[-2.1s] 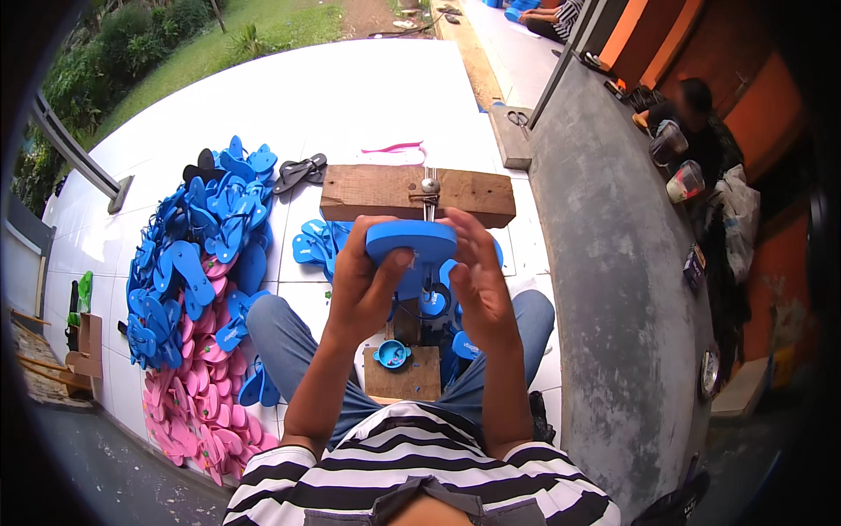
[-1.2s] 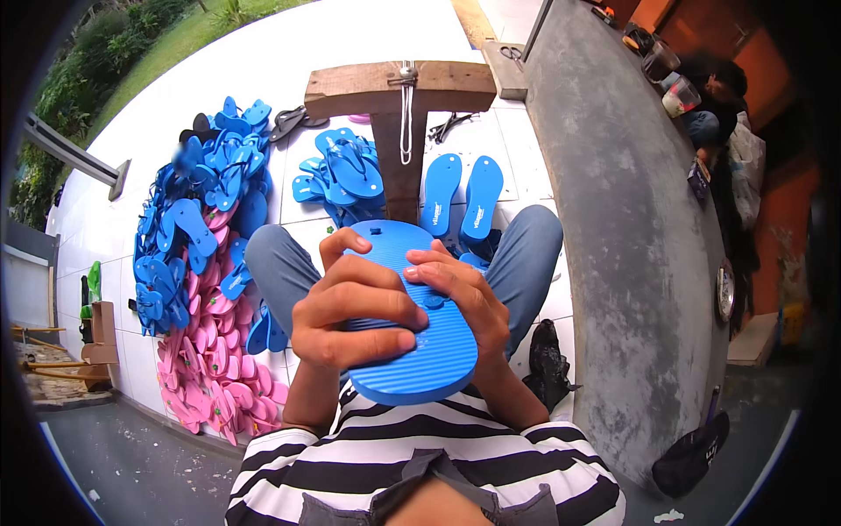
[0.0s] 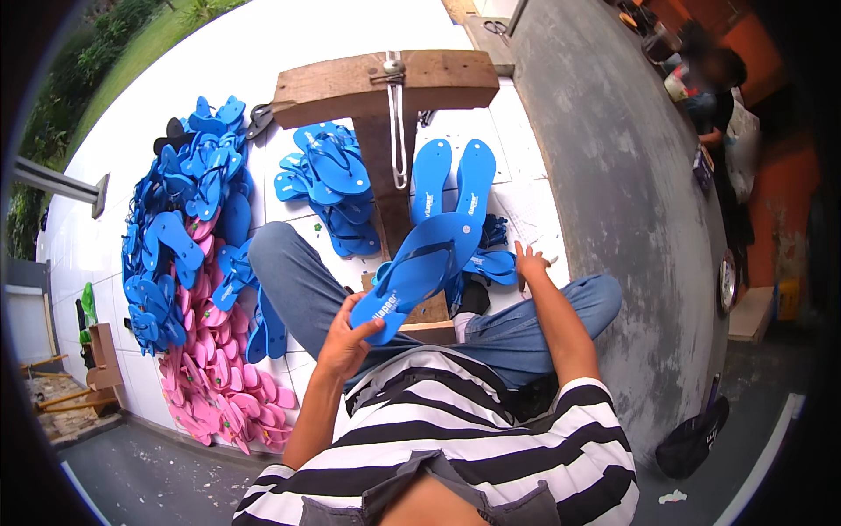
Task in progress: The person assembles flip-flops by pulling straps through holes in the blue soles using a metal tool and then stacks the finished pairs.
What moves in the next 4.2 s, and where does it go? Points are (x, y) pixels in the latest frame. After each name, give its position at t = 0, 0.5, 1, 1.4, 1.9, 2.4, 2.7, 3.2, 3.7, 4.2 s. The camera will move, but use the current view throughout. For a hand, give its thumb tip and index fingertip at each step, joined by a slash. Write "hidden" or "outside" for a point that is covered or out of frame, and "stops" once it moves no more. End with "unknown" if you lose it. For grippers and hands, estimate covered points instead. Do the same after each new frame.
blue flip-flop with strap: (418, 274) (371, 284) (335, 238) (316, 237) (330, 286) (264, 210) (293, 205) stops
blue flip-flop with strap: (490, 266) (464, 261) (347, 293) (338, 267) (301, 255) (251, 199) (291, 192) (280, 197) stops
blue flip-flop sole: (430, 179) (430, 179) (430, 179) (430, 179) (430, 179) (430, 179) (430, 179) (432, 178) (434, 196) (402, 247)
left hand: (382, 321)/(369, 293) (390, 337)/(387, 294) (357, 275)/(358, 264) (373, 295)/(365, 273) (355, 313)/(341, 288) (285, 222)/(277, 219) (305, 222)/(292, 223) (311, 204)/(303, 197) (387, 239)/(380, 221) (413, 281)/(403, 252)
right hand: (519, 291)/(520, 239) (504, 291)/(514, 252) (452, 331)/(486, 268) (390, 316)/(418, 252) (347, 307)/(379, 243) (359, 297)/(364, 264) (395, 274)/(400, 256) (425, 211)/(447, 194) (419, 237)/(457, 215) (426, 272)/(445, 239)

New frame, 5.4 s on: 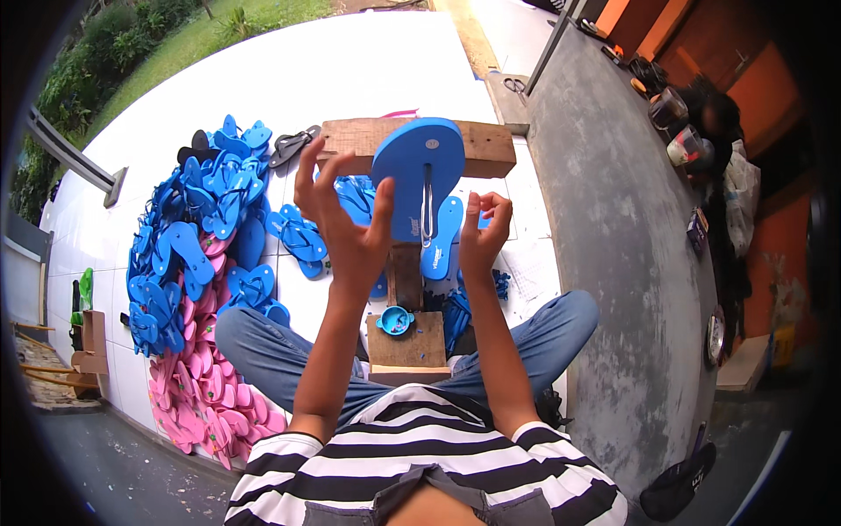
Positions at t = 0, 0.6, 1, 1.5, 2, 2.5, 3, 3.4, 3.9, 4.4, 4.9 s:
blue flip-flop sole: (417, 178) (416, 175) (416, 175) (416, 175) (416, 175) (416, 175) (391, 165) (390, 176) stops
blue flip-flop sole: (481, 226) (474, 248) (449, 310) (432, 269) (445, 267) (442, 263) (440, 178) stops
left hand: (394, 188)/(357, 159) (436, 280)/(428, 263) (433, 320)/(436, 296) (416, 272)/(402, 246) (419, 270)/(410, 239) (422, 259)/(396, 221) (417, 180)/(378, 151) (418, 176)/(403, 101) (419, 176)/(401, 110) (413, 176)/(395, 117) (407, 163)/(396, 116)
right hand: (463, 201)/(484, 200) (448, 295)/(493, 277) (439, 341)/(479, 299) (437, 279)/(461, 255) (445, 270)/(473, 238) (441, 265)/(471, 219) (442, 192)/(506, 170) (419, 265)/(444, 247) (400, 341)/(395, 313) (405, 319)/(394, 296) (456, 255)/(445, 201)

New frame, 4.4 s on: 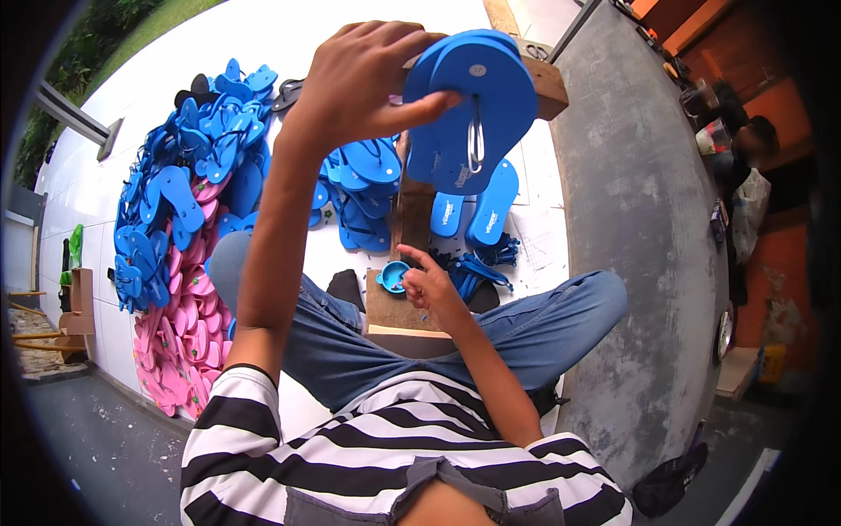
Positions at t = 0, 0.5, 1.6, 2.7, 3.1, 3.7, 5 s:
blue flip-flop strap: hidden hidden hidden hidden (494, 241) (493, 248) (509, 253)
left hand: (454, 103)/(437, 39) (452, 82)/(438, 38) (454, 77)/(447, 38) (449, 67)/(432, 35) (407, 217)/(407, 197) (448, 262)/(451, 246) (448, 339)/(443, 333)
right hand: (413, 275)/(402, 248) (499, 196)/(494, 130) (478, 198)/(474, 145) (473, 263)/(479, 261) (492, 249)/(499, 247) (527, 251)/(513, 257) (519, 226)/(500, 214)

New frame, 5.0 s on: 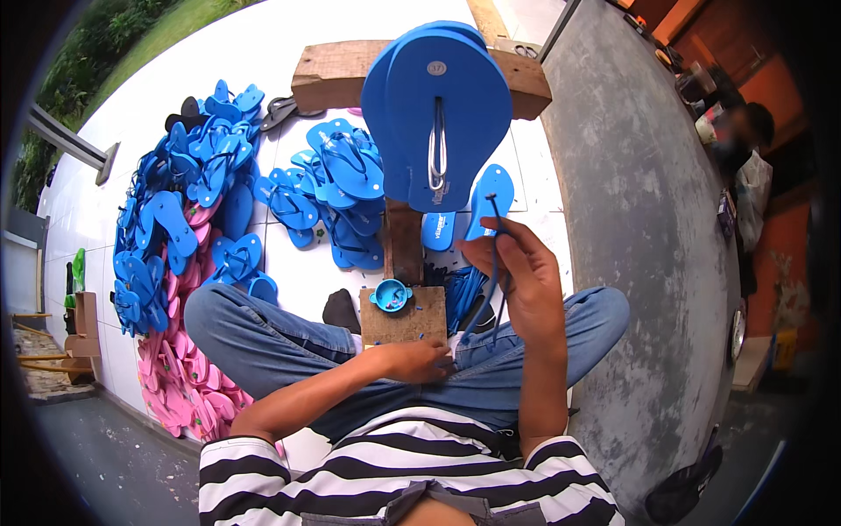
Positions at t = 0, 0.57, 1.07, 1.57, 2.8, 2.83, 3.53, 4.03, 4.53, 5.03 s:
blue flip-flop sole: (443, 118) (443, 118) (443, 118) (443, 118) (443, 118) (443, 118) (443, 118) (443, 118) (442, 117) (454, 139)
blue flip-flop strap: (495, 270) (404, 277) (367, 261) (417, 290) (402, 359) stops
blue flip-flop strap: hidden (407, 374) (407, 374) (407, 374) (368, 255) (361, 253) (488, 210) (453, 185) (597, 274) (479, 207)
left hand: (444, 358)/(440, 352) (418, 280)/(423, 273) (366, 236)/(382, 236) (410, 316)/(406, 311) (373, 253)/(382, 248) (364, 251)/(373, 246) (433, 348)/(476, 357) (368, 88)/(363, 44) (409, 88)/(428, 40) (428, 133)/(427, 96)
right hand: (505, 239)/(485, 227) (408, 262)/(425, 230) (393, 283)/(396, 256) (428, 334)/(433, 318) (414, 287)/(412, 265) (418, 285)/(415, 262) (470, 212)/(452, 216) (451, 205)/(454, 196) (460, 204)/(469, 191) (489, 149)/(512, 115)

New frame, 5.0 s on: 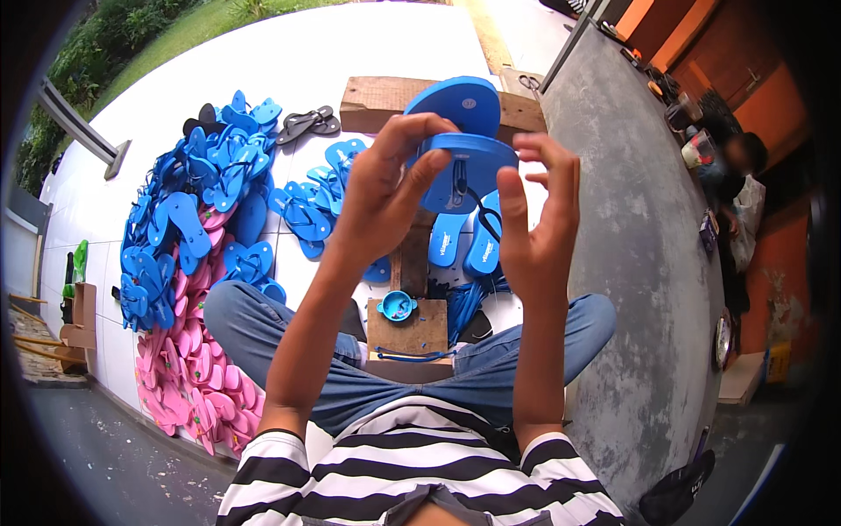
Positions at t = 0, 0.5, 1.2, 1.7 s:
blue flip-flop sole: (467, 164) (446, 361) (423, 257) (446, 262)
blue flip-flop strap: (486, 217) (457, 251) (425, 289) (414, 328)
left hand: (449, 159)/(449, 130) (428, 342)/(427, 323) (416, 267)/(408, 237) (394, 276)/(366, 239)
right hand: (495, 173)/(513, 147) (448, 373)/(464, 349) (431, 294)/(411, 300) (504, 263)/(470, 240)

